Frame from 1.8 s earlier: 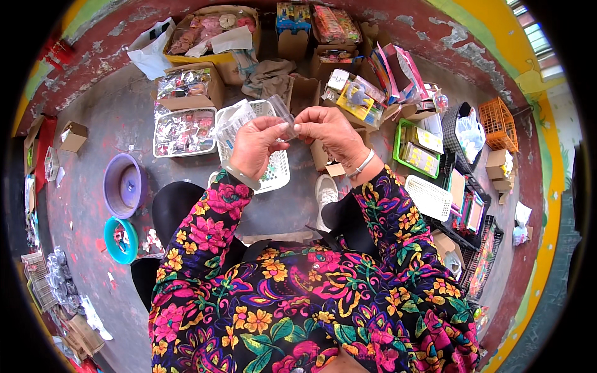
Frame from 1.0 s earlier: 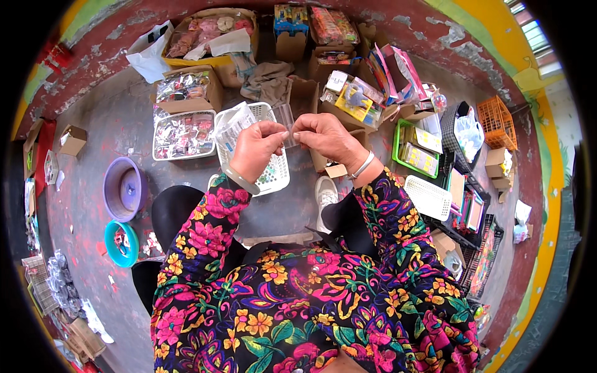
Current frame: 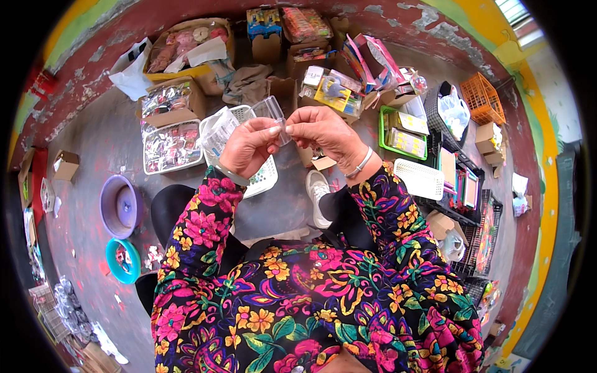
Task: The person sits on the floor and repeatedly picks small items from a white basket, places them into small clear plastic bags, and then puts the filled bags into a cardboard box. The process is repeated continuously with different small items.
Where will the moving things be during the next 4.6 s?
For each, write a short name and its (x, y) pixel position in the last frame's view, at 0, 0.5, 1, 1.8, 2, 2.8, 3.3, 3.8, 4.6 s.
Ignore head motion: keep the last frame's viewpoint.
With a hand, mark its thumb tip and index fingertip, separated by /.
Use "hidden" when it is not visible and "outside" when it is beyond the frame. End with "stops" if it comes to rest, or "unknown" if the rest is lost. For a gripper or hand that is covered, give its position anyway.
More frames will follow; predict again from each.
small clear plastic bag: (271, 118) (293, 122) (282, 121) (284, 116) (286, 108) (291, 121) (293, 116) stops
left hand: (274, 128)/(277, 126) (297, 132)/(299, 130) (287, 131)/(288, 131) (281, 117)/(284, 119) (272, 110)/(262, 105) (287, 135)/(291, 135) (287, 130)/(292, 129) (287, 132)/(291, 133) (277, 116)/(279, 115)
right hand: (290, 128)/(289, 131) (311, 135)/(310, 137) (300, 133)/(300, 132) (292, 129)/(293, 129) (301, 118)/(300, 119) (297, 136)/(295, 136) (296, 132)/(295, 131) (294, 134)/(294, 134) (302, 114)/(299, 112)

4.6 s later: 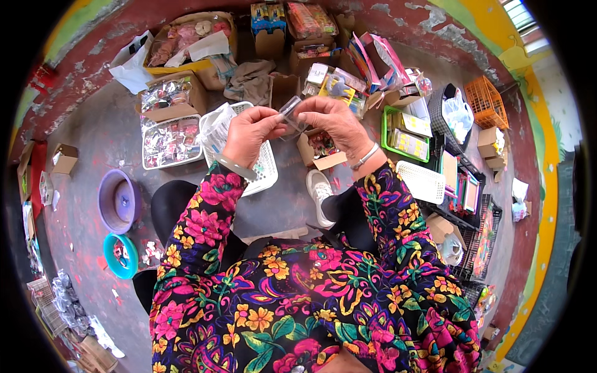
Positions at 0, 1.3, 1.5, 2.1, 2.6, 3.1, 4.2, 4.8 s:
small clear plastic bag: (292, 114) (290, 134) (290, 133) (294, 130) (294, 135) (295, 139) (291, 118) (287, 118)
left hand: (278, 117)/(280, 116) (286, 124)/(287, 123) (285, 124)/(288, 123) (285, 120)/(288, 122) (284, 128)/(288, 129) (284, 127)/(288, 127) (279, 119)/(281, 120) (289, 128)/(291, 129)
right hand: (303, 115)/(301, 113) (297, 124)/(296, 123) (296, 122)/(295, 121) (298, 127)/(296, 126) (299, 133)/(295, 131) (298, 134)/(294, 131) (292, 126)/(296, 124) (297, 125)/(299, 125)

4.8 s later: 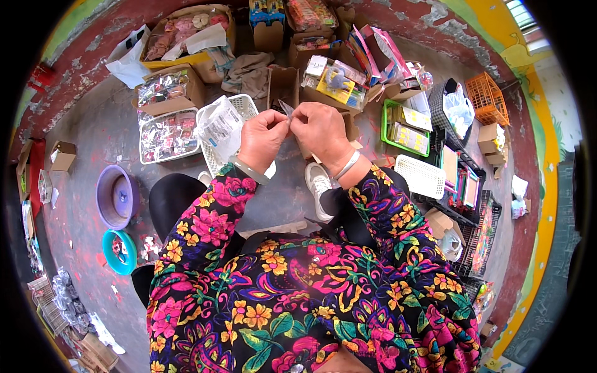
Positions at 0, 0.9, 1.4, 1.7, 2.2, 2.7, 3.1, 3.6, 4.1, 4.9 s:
small clear plastic bag: (286, 111) (289, 112) (287, 113) (286, 110) (287, 116) (290, 121) (282, 123) (280, 134) (279, 128) (277, 140)
left hand: (288, 122)/(290, 122) (285, 122)/(291, 125) (281, 119)/(286, 124) (284, 120)/(285, 125) (279, 114)/(285, 119) (284, 123)/(289, 126) (275, 116)/(274, 120) (283, 129)/(280, 132) (275, 129)/(275, 128) (270, 142)/(269, 141)
right hand: (296, 118)/(299, 118) (293, 121)/(295, 121) (290, 122)/(295, 123) (290, 122)/(294, 122) (301, 104)/(303, 90) (296, 110)/(295, 111) (295, 115)/(294, 107) (292, 132)/(288, 126) (293, 129)/(289, 126) (340, 155)/(335, 150)

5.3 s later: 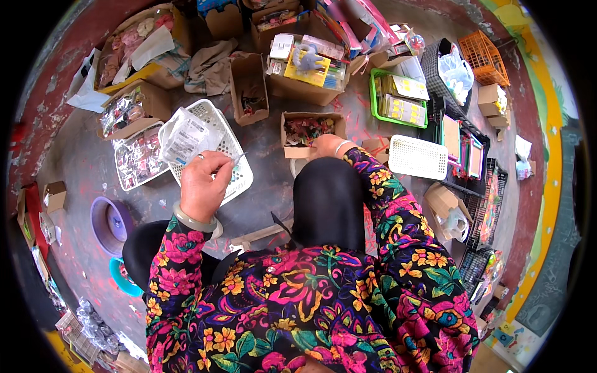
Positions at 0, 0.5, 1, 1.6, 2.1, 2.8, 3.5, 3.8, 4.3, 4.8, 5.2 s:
small clear plastic bag: (236, 160) (239, 163) (239, 162) (245, 151) (241, 161) (233, 159) (229, 148) (229, 149) (228, 153) (227, 155) (223, 151)
small trinket on white card: hidden hidden (312, 124) (242, 144) (241, 155) (234, 147) (228, 139) (227, 140) (226, 151) (226, 152) (222, 145)
left hand: (229, 165)/(229, 163) (231, 168)/(232, 166) (233, 167)/(234, 164) (235, 156)/(232, 155) (233, 160)/(238, 158) (227, 154)/(233, 149) (220, 147)/(225, 139) (223, 151)/(225, 142) (222, 151)/(223, 145) (219, 152)/(220, 148) (213, 146)/(215, 141)
right hand: (313, 154)/(316, 150) (313, 132)/(312, 131) (317, 126)/(315, 125) (262, 135)/(246, 127) (259, 146)/(250, 142) (240, 155)/(237, 153) (232, 146)/(231, 133) (231, 147)/(229, 136) (229, 148)/(229, 142) (226, 149)/(227, 144) (221, 144)/(220, 140)

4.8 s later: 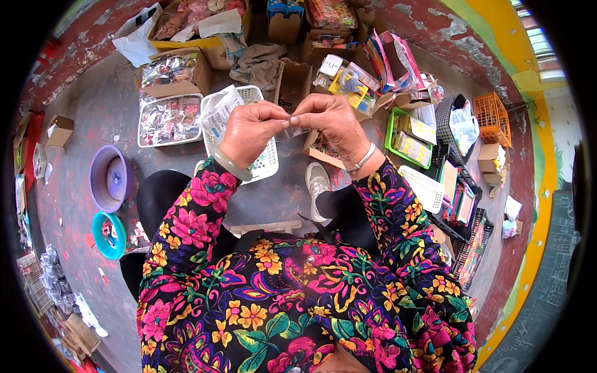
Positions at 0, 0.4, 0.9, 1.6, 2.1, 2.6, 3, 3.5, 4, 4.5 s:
small clear plastic bag: (292, 128) (287, 124) (290, 118) (288, 129) (291, 132) (285, 107) (289, 111) (295, 120) (302, 136) (299, 137)
small trinket on white card: (292, 125) (291, 118) (289, 110) (289, 128) (291, 133) (294, 112) (298, 117) (297, 130) (302, 144) (298, 144)
left hand: (285, 123)/(286, 121) (279, 119)/(280, 115) (280, 114)/(282, 109) (282, 121)/(283, 118) (281, 116)/(282, 115) (271, 106)/(277, 102) (274, 108)/(280, 103) (277, 110)/(282, 107) (288, 120)/(290, 119) (288, 128)/(292, 126)
right hand: (296, 121)/(297, 119) (291, 117)/(290, 114) (300, 111)/(295, 107) (295, 121)/(294, 119) (291, 117)/(291, 117) (306, 99)/(304, 97) (305, 103)/(302, 101) (299, 108)/(297, 108) (305, 118)/(301, 120) (302, 128)/(302, 129)

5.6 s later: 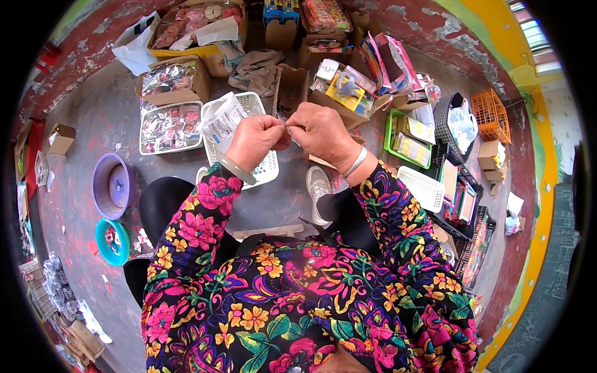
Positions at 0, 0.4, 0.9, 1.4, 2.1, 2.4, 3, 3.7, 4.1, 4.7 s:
small clear plastic bag: (288, 135) (285, 130) (285, 133) (289, 136) (282, 126) (285, 126) (290, 104) (283, 110) (278, 112) (288, 132)
small trinket on white card: hidden hidden hidden (292, 144) hidden hidden (295, 97) (283, 103) (279, 102) (289, 122)
left hand: (283, 126)/(287, 131) (280, 123)/(284, 129) (278, 125)/(282, 131) (280, 126)/(284, 131) (279, 125)/(276, 118) (281, 136)/(280, 132) (279, 120)/(277, 118) (277, 124)/(274, 130) (271, 122)/(271, 130) (279, 139)/(275, 147)
right hand: (294, 127)/(292, 127) (290, 126)/(292, 126) (288, 127)/(290, 125) (290, 125)/(291, 124) (293, 123)/(294, 122) (291, 128)/(295, 124) (287, 115)/(291, 121) (292, 120)/(294, 122) (359, 106)/(356, 111) (344, 159)/(341, 157)

